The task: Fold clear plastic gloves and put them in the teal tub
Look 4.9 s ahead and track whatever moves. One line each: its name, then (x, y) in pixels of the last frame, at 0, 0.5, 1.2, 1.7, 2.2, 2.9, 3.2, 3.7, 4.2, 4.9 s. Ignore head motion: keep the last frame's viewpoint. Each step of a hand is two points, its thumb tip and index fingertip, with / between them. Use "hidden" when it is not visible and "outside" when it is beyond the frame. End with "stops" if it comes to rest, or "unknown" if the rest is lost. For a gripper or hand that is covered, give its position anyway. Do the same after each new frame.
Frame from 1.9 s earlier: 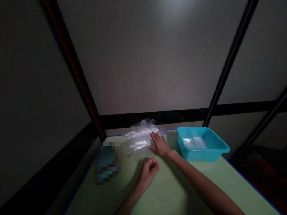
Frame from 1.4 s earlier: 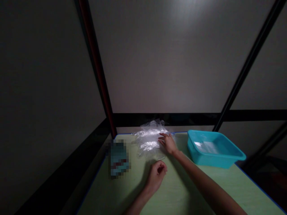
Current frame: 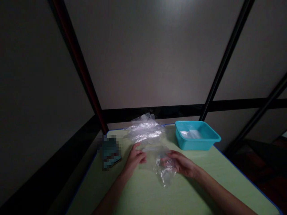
clear plastic glove: (159, 164) (159, 176) (164, 179) (165, 179) (170, 175) (168, 169) (167, 168) (167, 170) (167, 170) (167, 173)
left hand: (147, 152)/(142, 144) (146, 170)/(142, 151) (142, 177)/(147, 165) (143, 175)/(147, 164) (155, 186)/(158, 169) (158, 191)/(162, 176) (156, 181)/(156, 186) (158, 179)/(158, 183) (156, 198)/(162, 175) (154, 197)/(158, 195)
right hand: (168, 154)/(166, 153) (164, 175)/(154, 159) (162, 180)/(154, 177) (186, 163)/(181, 160) (174, 211)/(171, 199) (185, 187)/(174, 179) (185, 182)/(181, 181) (178, 186)/(173, 161) (175, 191)/(168, 175) (173, 185)/(178, 184)

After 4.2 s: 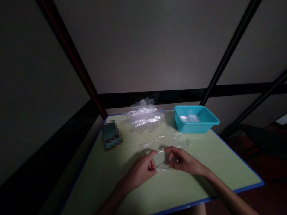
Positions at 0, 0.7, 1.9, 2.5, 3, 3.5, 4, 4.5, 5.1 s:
clear plastic glove: (165, 150) (165, 153) (167, 153) (165, 153) (167, 161) (167, 160) (167, 162) (165, 162) (168, 170)
left hand: (154, 172)/(160, 155) (152, 172)/(156, 170) (161, 193)/(162, 163) (157, 183)/(160, 159) (152, 168)/(156, 155) (150, 165)/(155, 156) (163, 156)/(165, 141) (154, 169)/(161, 156) (162, 177)/(167, 158)
right hand: (171, 167)/(165, 154) (170, 162)/(175, 161) (164, 184)/(164, 156) (168, 151)/(166, 141) (163, 133)/(162, 128) (173, 140)/(168, 140) (181, 152)/(166, 148) (177, 146)/(166, 139) (167, 149)/(156, 140)

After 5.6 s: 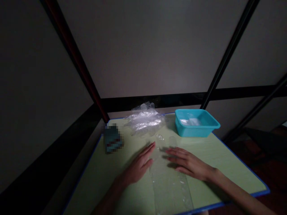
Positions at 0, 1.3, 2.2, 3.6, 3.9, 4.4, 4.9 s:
clear plastic glove: (169, 175) (165, 153) (163, 150) (163, 150) (162, 150) (161, 149) (165, 148)
left hand: (153, 160)/(157, 147) (147, 159)/(153, 161) (153, 156)/(152, 158) (154, 163)/(154, 147) (162, 173)/(163, 153) (158, 170)/(161, 155) (150, 141)/(150, 146)
right hand: (176, 171)/(167, 160) (184, 152)/(186, 157) (173, 145)/(173, 144) (174, 162)/(172, 145) (169, 172)/(165, 149) (178, 159)/(176, 161) (181, 143)/(182, 147)

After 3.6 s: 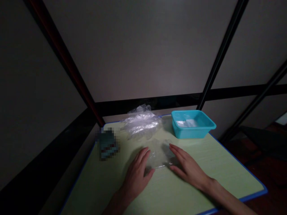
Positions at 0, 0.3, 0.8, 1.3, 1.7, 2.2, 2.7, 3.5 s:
clear plastic glove: (160, 154) (159, 153) (159, 153) (162, 152) (162, 163) (166, 172) (162, 170) (161, 159)
left hand: (151, 168)/(151, 152) (159, 179)/(160, 157) (156, 175)/(158, 159) (146, 145)/(146, 151) (157, 142)/(155, 143) (153, 174)/(158, 167) (150, 178)/(154, 172) (145, 165)/(142, 154)
right hand: (172, 166)/(169, 148) (167, 178)/(162, 153) (176, 162)/(174, 164) (178, 146)/(179, 150) (180, 160)/(183, 166) (192, 175)/(188, 177) (185, 174)/(178, 175) (173, 146)/(171, 144)

